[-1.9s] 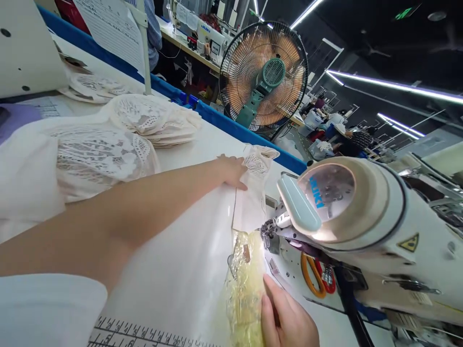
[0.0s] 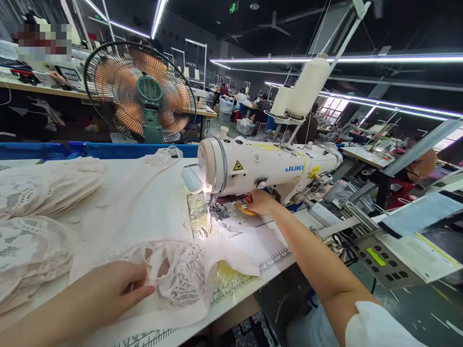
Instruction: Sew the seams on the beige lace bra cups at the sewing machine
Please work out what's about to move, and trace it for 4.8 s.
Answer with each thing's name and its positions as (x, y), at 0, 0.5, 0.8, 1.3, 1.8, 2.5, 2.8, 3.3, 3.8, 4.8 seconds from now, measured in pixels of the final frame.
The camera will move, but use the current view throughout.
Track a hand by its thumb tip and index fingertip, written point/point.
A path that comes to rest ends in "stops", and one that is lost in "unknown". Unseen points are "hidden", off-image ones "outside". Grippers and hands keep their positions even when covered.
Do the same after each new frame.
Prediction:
beige lace bra piece: (174, 275) (160, 289) (158, 288) (163, 286) (153, 289) (138, 292) (137, 291) (139, 290) (136, 292) (115, 292)
small flat grey metal blade: hidden (262, 212) (265, 217) (264, 215) (178, 244) (163, 248) (161, 249) (160, 251) (175, 251) (153, 254)
left hand: (151, 284)/(128, 305) (146, 286)/(118, 317) (130, 313)/(128, 325) (160, 283)/(164, 285) (162, 280)/(157, 291) (162, 285)/(162, 259) (162, 286)/(162, 260) (162, 286)/(163, 260) (163, 285)/(165, 259) (162, 301)/(162, 260)
right hand: (244, 205)/(248, 203) (262, 215)/(266, 214) (262, 217)/(266, 217) (264, 218)/(267, 221) (183, 253)/(192, 259) (171, 249)/(162, 250) (167, 253)/(158, 251) (169, 254)/(165, 256) (190, 253)/(186, 258) (162, 255)/(159, 257)

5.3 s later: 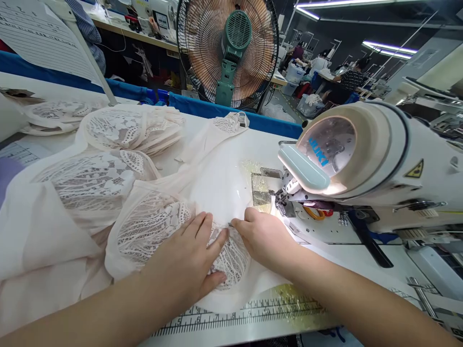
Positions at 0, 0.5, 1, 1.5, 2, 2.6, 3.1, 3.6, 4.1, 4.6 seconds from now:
beige lace bra piece: (184, 239) (175, 234) (173, 234) (174, 232) (162, 224) (161, 222) (161, 220) (161, 222) (157, 225) (156, 223)
small flat grey metal blade: (231, 225) (228, 221) (216, 219) (230, 225) (237, 220) (217, 213) (226, 212) (229, 216) (228, 216) (249, 212)
left hand: (222, 268)/(225, 234) (216, 257)/(214, 236) (223, 265)/(224, 232) (220, 263)/(225, 231) (214, 241)/(215, 222) (218, 254)/(221, 224) (218, 253)/(224, 223) (218, 254)/(224, 224) (216, 249)/(224, 222) (216, 249)/(226, 223)
right hand: (248, 232)/(238, 231) (235, 225)/(231, 226) (228, 225)/(222, 227) (253, 235)/(240, 232) (244, 222)/(243, 228) (228, 217)/(221, 218) (244, 216)/(233, 218) (245, 219)/(236, 220) (243, 217)/(233, 217) (262, 216)/(253, 216)

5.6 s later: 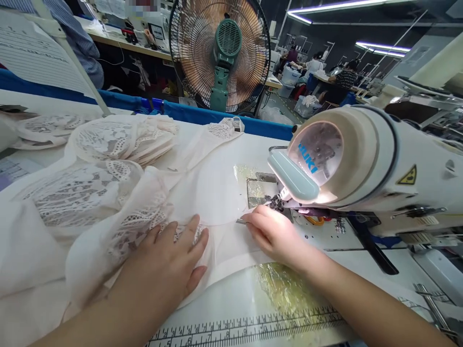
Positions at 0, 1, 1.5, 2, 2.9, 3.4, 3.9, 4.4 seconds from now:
beige lace bra piece: (152, 227) (156, 225) (158, 221) (156, 222) (156, 221) (160, 225) (162, 226) (202, 208)
small flat grey metal blade: (241, 221) (230, 217) (237, 214) (230, 216) (234, 218) (251, 223) (217, 220) (365, 248)
left hand: (195, 256)/(206, 234) (194, 256)/(205, 233) (193, 255)/(205, 233) (193, 255)/(203, 233) (193, 254)/(204, 232) (194, 258)/(204, 233) (195, 258)/(204, 231) (213, 240)/(210, 232)
right hand: (253, 220)/(241, 220) (240, 218)/(233, 218) (249, 213)/(241, 215) (241, 216)/(230, 215) (244, 216)/(237, 217) (263, 224)/(248, 222) (233, 223)/(218, 219) (366, 253)/(349, 244)

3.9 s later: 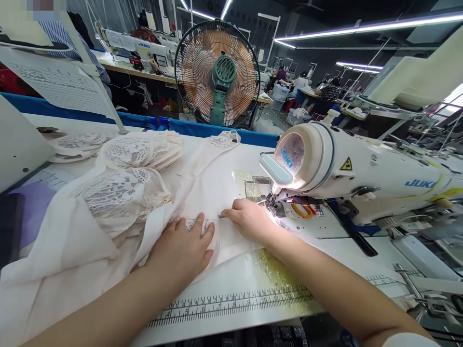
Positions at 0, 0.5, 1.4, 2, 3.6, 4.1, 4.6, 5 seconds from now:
beige lace bra piece: (177, 220) (210, 204) (224, 224) (227, 229) (220, 229) (211, 221) (220, 230) (226, 236)
small flat grey metal blade: (221, 216) (347, 234) (342, 236) stops
left hand: (205, 246)/(211, 224) (220, 229)/(217, 225) (239, 209)/(238, 208) (249, 210)/(242, 208) (233, 186)/(228, 198) unknown
right hand: (236, 216)/(223, 214) (349, 238)/(336, 233) (251, 211)/(247, 211) (250, 213)/(247, 217) (233, 231)/(240, 224) (238, 237)/(243, 232) (240, 236)/(238, 225) (243, 237)/(237, 221)

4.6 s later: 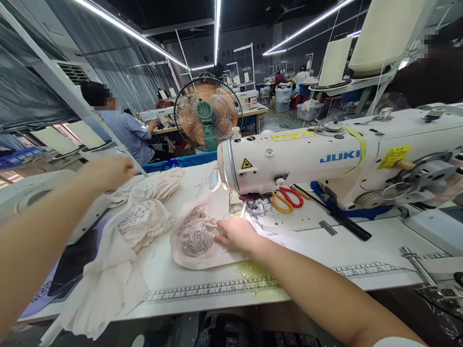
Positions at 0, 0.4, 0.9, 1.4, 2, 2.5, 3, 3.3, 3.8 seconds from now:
beige lace bra piece: (199, 236) (200, 240) (201, 240) (203, 238) (201, 237) (195, 232) (190, 230) (190, 251) (186, 258)
right hand: (214, 239)/(219, 231) (217, 240)/(216, 227) (217, 237)/(221, 226) (215, 225)/(221, 231) (218, 234)/(221, 237) (217, 233)/(222, 235) (223, 243)/(223, 230) (228, 236)/(225, 225) (223, 226)/(219, 221)

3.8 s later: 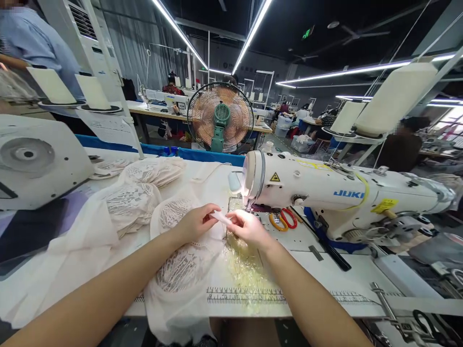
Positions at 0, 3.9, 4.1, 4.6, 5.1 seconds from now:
beige lace bra piece: (181, 253) (210, 257) (210, 248) (215, 226) (219, 213)
right hand: (226, 228)/(223, 223) (295, 270)/(298, 276) (279, 256)/(279, 260) (283, 258)/(286, 268) (277, 252)/(279, 260)

